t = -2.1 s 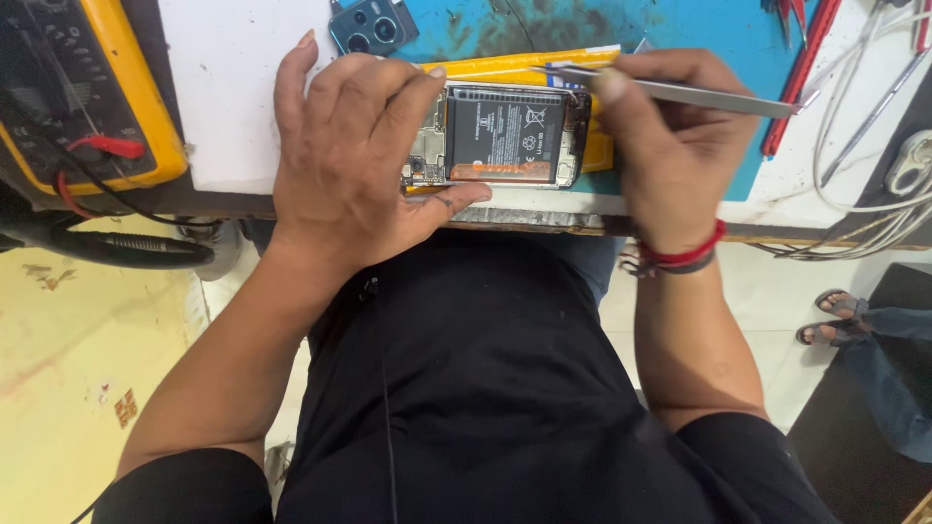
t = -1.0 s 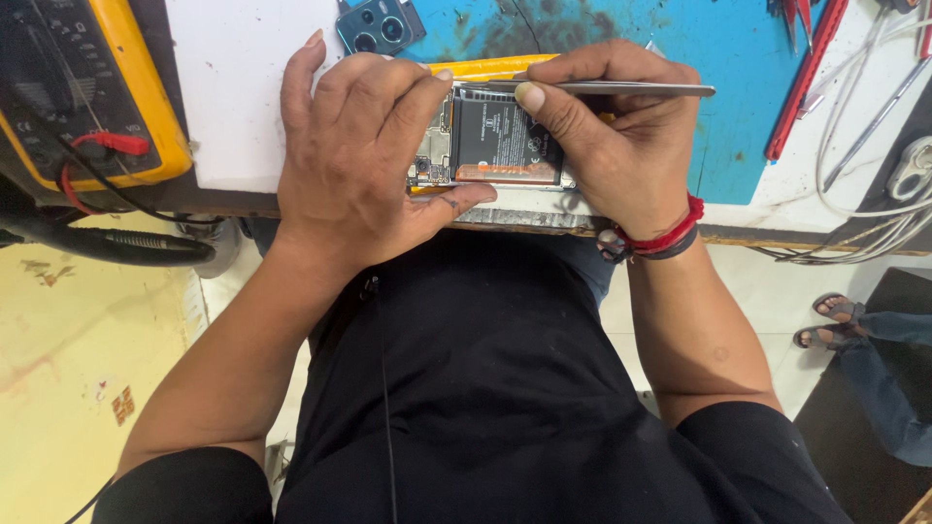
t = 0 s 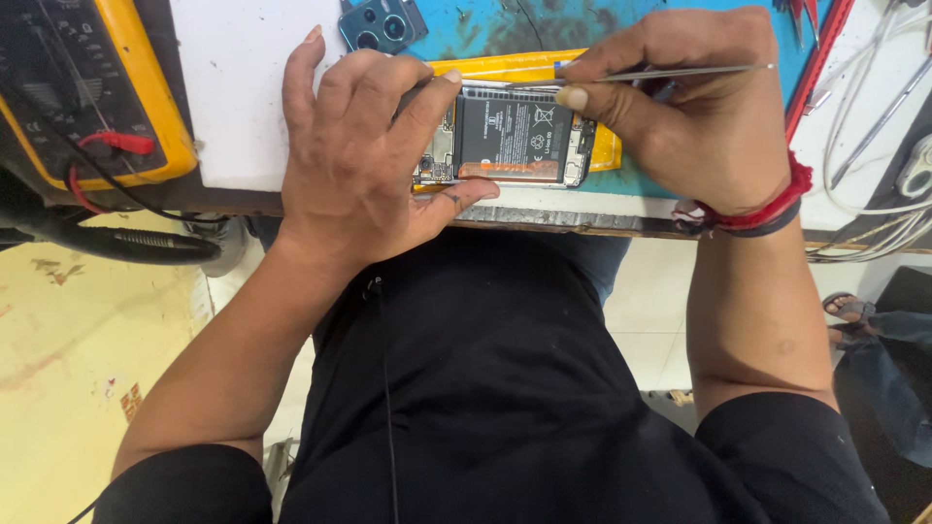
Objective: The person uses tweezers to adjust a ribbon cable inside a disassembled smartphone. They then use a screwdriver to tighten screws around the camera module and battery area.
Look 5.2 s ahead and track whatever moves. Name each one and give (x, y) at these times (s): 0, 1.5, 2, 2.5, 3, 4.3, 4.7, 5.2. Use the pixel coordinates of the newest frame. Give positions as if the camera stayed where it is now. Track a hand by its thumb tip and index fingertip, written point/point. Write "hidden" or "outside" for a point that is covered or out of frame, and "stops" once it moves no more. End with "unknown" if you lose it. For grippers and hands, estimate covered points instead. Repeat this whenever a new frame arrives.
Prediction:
metal tweezers: (641, 76) (693, 137) (672, 148) (622, 185) (606, 192) (635, 178) (634, 179) (627, 182)
left hand: (487, 192)/(437, 90) (543, 211)/(538, 117) (545, 194)/(536, 111) stops
right hand: (569, 88)/(584, 78) (649, 111)/(652, 112) (630, 124)/(638, 122) (591, 152)/(607, 144) (579, 160)/(592, 150) (607, 140)/(616, 129) (603, 143)/(611, 132) (594, 144)/(604, 137)

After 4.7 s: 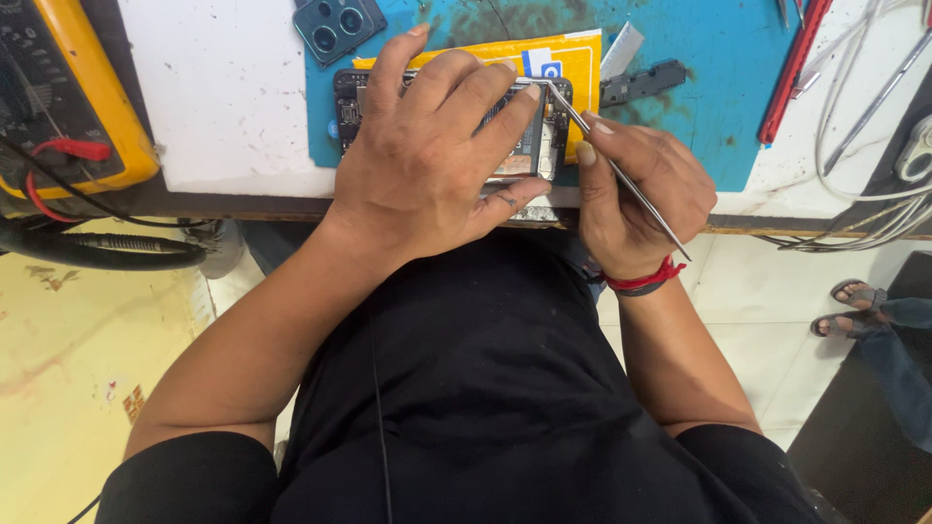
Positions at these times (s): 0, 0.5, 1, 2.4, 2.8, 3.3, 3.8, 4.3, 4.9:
metal tweezers: (620, 172) (612, 176) (674, 109) (650, 144) (677, 126) (674, 127) (643, 156) (652, 158) (654, 159)
left hand: (532, 189)/(518, 104) (531, 189)/(517, 105) (531, 190)/(520, 104) (530, 189)/(519, 96) (529, 190)/(521, 91) (529, 193)/(523, 84) (528, 187)/(522, 86) (537, 200)/(504, 24) (527, 190)/(529, 82)
right hand: (587, 136)/(594, 124) (577, 137)/(587, 130) (619, 92)/(628, 78) (596, 125)/(607, 112) (630, 107)/(648, 85) (632, 110)/(653, 80) (608, 129)/(615, 117) (616, 130)/(631, 115) (618, 130)/(630, 115)

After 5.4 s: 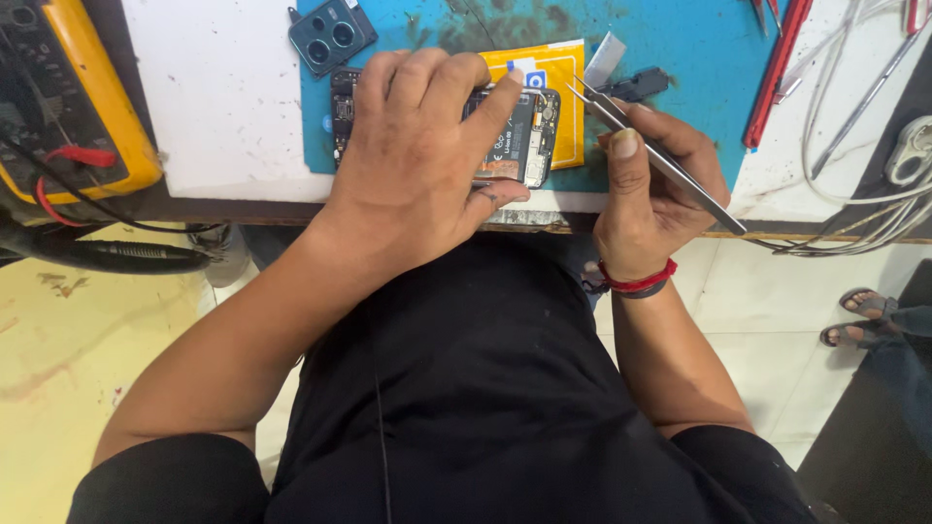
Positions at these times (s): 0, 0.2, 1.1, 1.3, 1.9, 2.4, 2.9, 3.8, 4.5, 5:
metal tweezers: (655, 156) (656, 153) (633, 170) (632, 172) (616, 201) (623, 194) (621, 195) (656, 188) (681, 61) (626, 117)
black plastic speaker cover: (631, 86) (631, 86) (631, 86) (631, 86) (631, 86) (631, 86) (631, 86) (631, 86) (636, 82) (564, 121)
left hand: (527, 197)/(509, 81) (523, 193)/(518, 83) (502, 192)/(506, 126) (504, 191)/(509, 120) (505, 186)/(506, 119) (501, 183)/(509, 126) (509, 183)/(515, 107) (514, 183)/(526, 110) (520, 226)/(512, 167) (519, 222)/(517, 171)
right hand: (624, 134)/(641, 117) (620, 132)/(638, 115) (598, 141)/(610, 133) (598, 144)/(607, 136) (582, 165)/(590, 164) (587, 160)/(598, 159) (587, 159)/(596, 158) (631, 167)/(644, 151) (645, 90)/(677, 56) (587, 128)/(606, 131)

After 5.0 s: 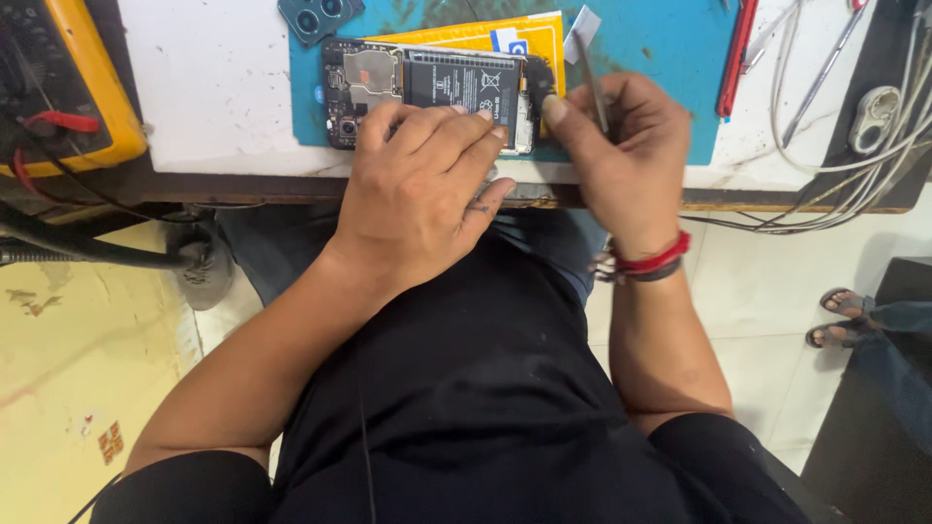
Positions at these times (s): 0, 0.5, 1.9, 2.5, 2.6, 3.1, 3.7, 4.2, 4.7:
metal tweezers: (596, 90) (591, 94) (539, 101) (609, 67) (614, 61) (556, 101) (565, 114) (585, 80) (651, 34)
black plastic speaker cover: (540, 90) (537, 101) (531, 95) (523, 101) (523, 101) (535, 83) (535, 92) (526, 117) (532, 95)
left hand: (504, 186)/(499, 135) (505, 187)/(498, 132) (497, 185)/(495, 131) (513, 195)/(519, 111) (515, 192)/(520, 102) (527, 182)/(516, 106) (496, 159)/(516, 112) (498, 166)/(516, 118) (503, 153)/(525, 112)
right hand: (562, 101)/(579, 105) (543, 108)/(561, 97) (537, 133)/(538, 79) (588, 93)/(587, 44) (585, 84)/(583, 50) (559, 107)/(538, 65) (569, 117)/(538, 65) (588, 93)/(576, 52) (655, 66)/(671, 27)

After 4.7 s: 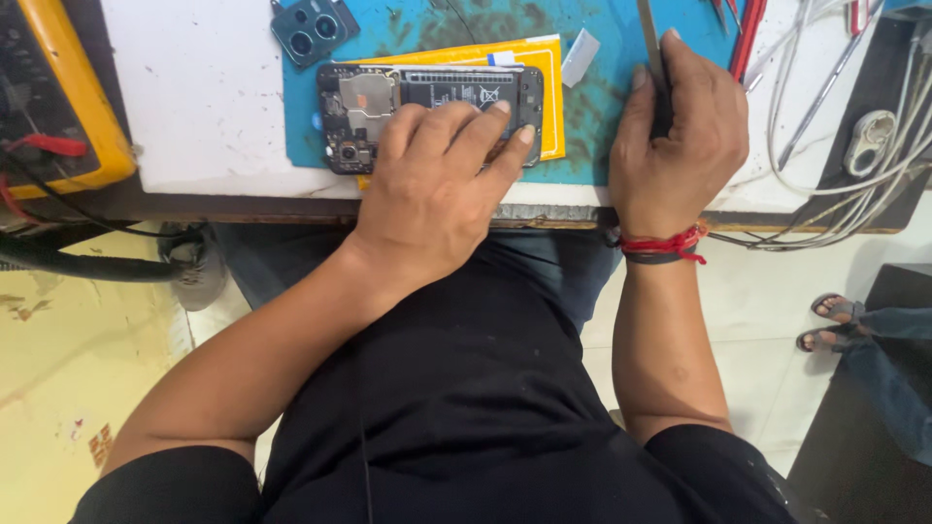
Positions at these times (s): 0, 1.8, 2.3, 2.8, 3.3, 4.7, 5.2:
opened smartphone: (430, 118) (464, 117) (457, 115) (430, 124) (430, 124) (451, 136) (460, 126)
metal tweezers: (652, 51) (634, 110) stops
black plastic speaker cover: (532, 114) (565, 119) (558, 116) (532, 131) hidden hidden hidden
teal and black phone back frame: hidden hidden hidden outside (459, 88) (456, 132) (465, 124)
left hand: (502, 169)/(524, 129) (491, 193)/(449, 31) (488, 184)/(441, 18) (459, 198)/(337, 16) (237, 192)/outside (431, 174)/(437, 106) (442, 147)/(453, 107)

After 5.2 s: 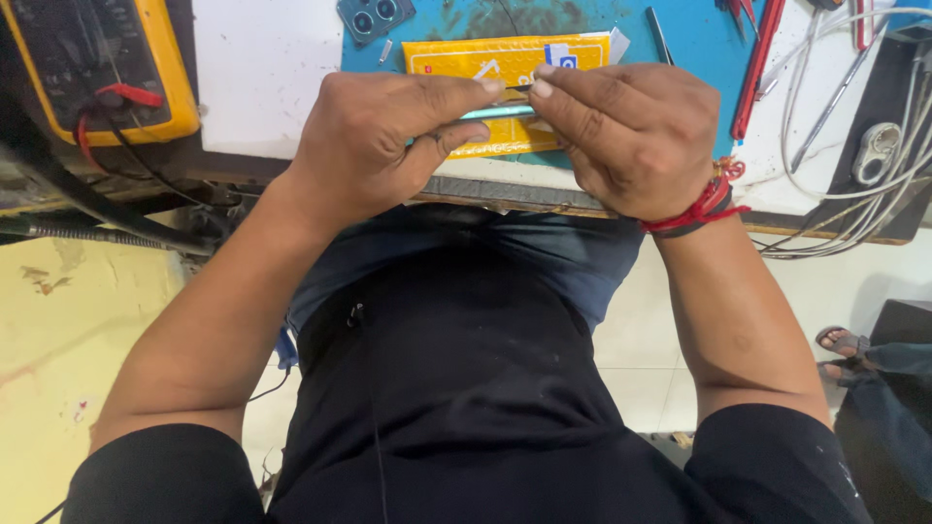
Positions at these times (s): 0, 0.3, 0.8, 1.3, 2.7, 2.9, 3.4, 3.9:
opened smartphone: (502, 106) (508, 99) (503, 94) (520, 86) (525, 100) (502, 98) (503, 111) (478, 58)
teal and black phone back frame: (502, 109) (509, 101) (504, 95) (520, 87) (527, 100) (504, 98) (504, 111) (478, 59)
yellow padded packet: (507, 92) (507, 92) (507, 92) (507, 92) (507, 92) (507, 92) (507, 92) (494, 126)
left hand: (479, 130)/(494, 92) (482, 119)/(493, 95) (480, 108)/(489, 80) (456, 119)/(452, 24) (501, 154)/(548, 123) (503, 153)/(548, 118) (489, 135)/(523, 102) (482, 120)/(502, 62)
right hand: (567, 118)/(536, 87) (554, 111)/(534, 80) (542, 102)/(529, 82) (564, 90)/(563, 69) (603, 141)/(624, 121) (592, 145)/(606, 132) (600, 149)/(633, 121) (480, 176)/(590, 85)

